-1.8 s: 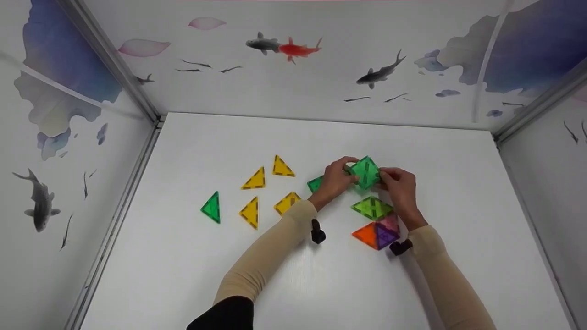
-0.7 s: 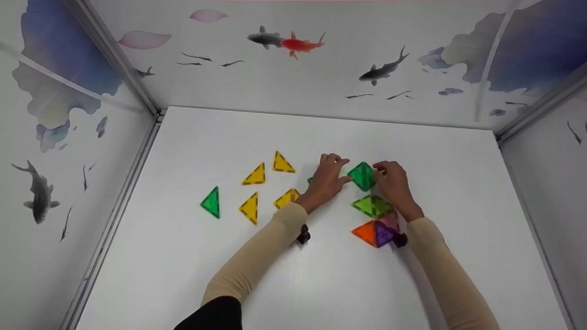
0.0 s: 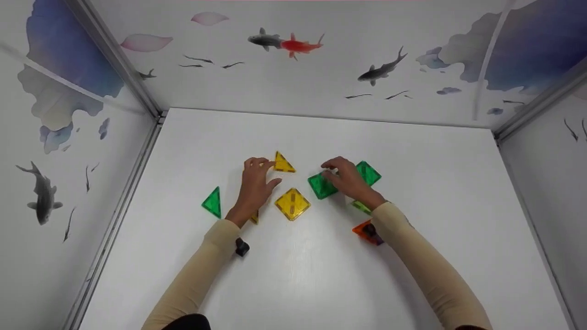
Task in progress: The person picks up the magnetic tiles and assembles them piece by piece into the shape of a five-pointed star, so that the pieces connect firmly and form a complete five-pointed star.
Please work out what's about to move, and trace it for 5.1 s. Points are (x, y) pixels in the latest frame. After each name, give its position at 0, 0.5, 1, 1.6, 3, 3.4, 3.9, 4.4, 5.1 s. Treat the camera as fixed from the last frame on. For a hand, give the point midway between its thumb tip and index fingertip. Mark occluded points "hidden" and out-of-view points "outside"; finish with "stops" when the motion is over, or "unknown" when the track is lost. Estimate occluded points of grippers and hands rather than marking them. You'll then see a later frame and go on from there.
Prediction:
yellow triangle tile: (258, 175) (259, 175) (261, 173) (260, 173) (252, 171) (260, 172) (277, 174) stops
yellow triangle tile: (283, 164) (282, 164) (280, 162) (279, 163) (292, 158) (293, 160) (292, 172) stops
left hand: (282, 171) (264, 178) (271, 176) (268, 174) (256, 169) (263, 170) (279, 173) (280, 168) (281, 167)
right hand: (326, 170) (295, 171) (284, 164) (283, 166) (300, 158) (301, 158) (301, 173) (299, 168) (299, 168)

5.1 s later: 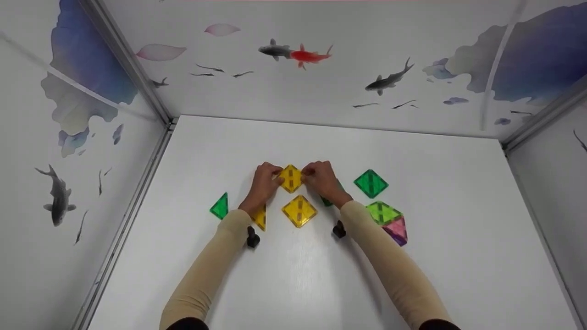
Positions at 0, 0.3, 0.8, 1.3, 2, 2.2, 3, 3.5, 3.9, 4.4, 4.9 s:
yellow triangle tile: (260, 217) (260, 217) (260, 217) (259, 216) (258, 220) (261, 221) (259, 224) (274, 217) (313, 213) (334, 217) (340, 217)
green triangle tile: (220, 206) (220, 206) (220, 206) (221, 207) (220, 208) (221, 208) (223, 207) (236, 208) (265, 209) (306, 211) (323, 214)
left hand: (288, 174) (275, 174) (243, 187) (228, 203) (229, 207) (229, 207) (230, 207) (242, 205) (273, 204) (312, 207) (328, 207)
right hand: (306, 176) (302, 178) (283, 195) (267, 206) (267, 216) (268, 217) (262, 221) (282, 207) (315, 206) (342, 212) (349, 213)

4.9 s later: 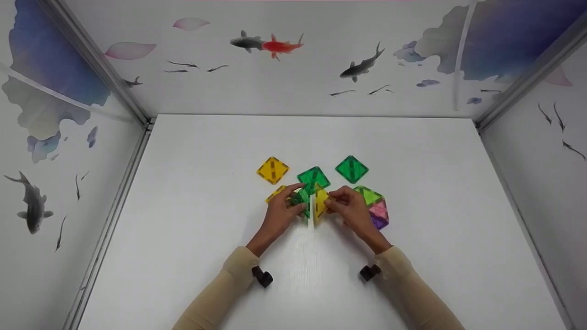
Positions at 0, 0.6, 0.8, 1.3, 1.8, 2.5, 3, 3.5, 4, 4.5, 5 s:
yellow triangle tile: (320, 203) (318, 201) (315, 200) (307, 197) (262, 191) (244, 194) stops
green triangle tile: (304, 201) (300, 200) (301, 199) (293, 195) (249, 192) (231, 193) (233, 198) stops
left hand: (310, 195) (308, 194) (309, 195) (299, 192) (257, 188) (238, 192) (241, 193) (286, 201) (333, 212) (347, 211) (357, 211)
right hand: (331, 199) (329, 198) (327, 198) (328, 198) (354, 193) (375, 186) (389, 188) (392, 196) (391, 202) (384, 202) (382, 200)

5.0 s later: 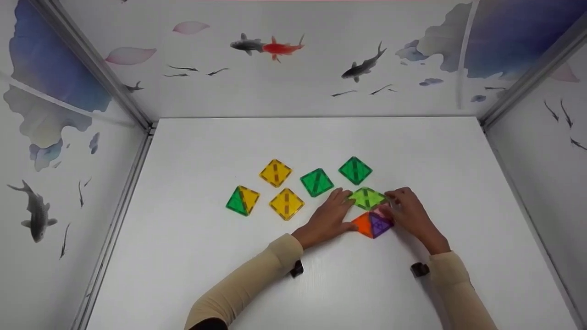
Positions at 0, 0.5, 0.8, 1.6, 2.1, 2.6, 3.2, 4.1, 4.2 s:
multicoloured five-tile pentagon: (371, 212) (365, 215) (357, 215) (348, 217) (344, 216) stops
left hand: (361, 213) (354, 215) (347, 215) (337, 217) (336, 215) (335, 212) (331, 203) (328, 181) (329, 181)
right hand: (387, 201) (384, 203) (375, 204) (365, 205) (361, 204) (356, 202) (359, 191) (360, 163) (359, 165)

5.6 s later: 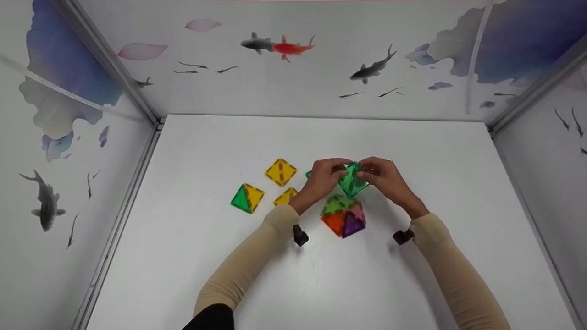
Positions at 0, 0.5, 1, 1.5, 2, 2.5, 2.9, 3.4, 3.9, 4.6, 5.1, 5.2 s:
green two-tile diamond: (352, 180) (351, 189) (349, 193) stops
green two-tile diamond: (309, 175) (309, 175) (309, 175) (309, 175) (309, 175) (321, 176) (319, 175) (319, 174) (321, 168) (329, 194) (347, 214) (351, 217)
left hand: (354, 168) (351, 176) (350, 181) (350, 182) (348, 185) (332, 173) (326, 178) (324, 178) (323, 167) (333, 185) (348, 202) (349, 201)
right hand: (359, 172) (360, 181) (358, 185) (357, 187) (356, 186) (355, 176) (346, 171) (338, 166) (339, 161) (344, 186) (360, 209) (364, 210)

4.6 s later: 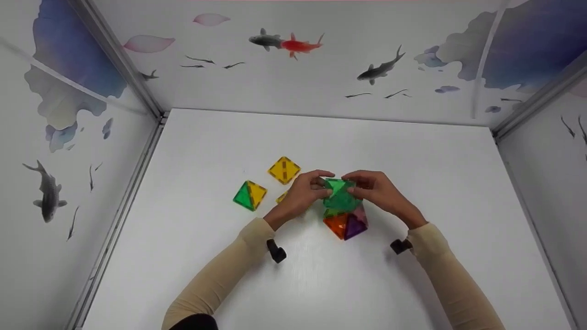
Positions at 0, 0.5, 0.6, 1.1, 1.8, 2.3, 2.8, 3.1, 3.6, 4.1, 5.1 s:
green two-tile diamond: (350, 192) (350, 192) (350, 192) (350, 195) (345, 181) (345, 179) (345, 175) stops
green two-tile diamond: (338, 193) (354, 214) (357, 216) (379, 214) (366, 201) (364, 195) (366, 190) stops
multicoloured five-tile pentagon: (346, 219) (346, 219) (346, 219) (349, 225) (347, 211) (348, 207) (348, 202) (344, 197) stops
yellow two-tile diamond: (283, 199) (283, 199) (283, 199) (283, 199) (283, 199) (283, 199) (283, 199) (283, 199) (299, 207) (294, 205) (302, 213)
left hand: (337, 185) (352, 202) (352, 201) (355, 209) (352, 196) (352, 192) (348, 188) (330, 187) (304, 201) (296, 209) (298, 210)
right hand: (348, 186) (363, 210) (367, 211) (389, 211) (378, 197) (374, 191) (376, 184) (367, 182) (327, 195) (299, 197) (303, 198)

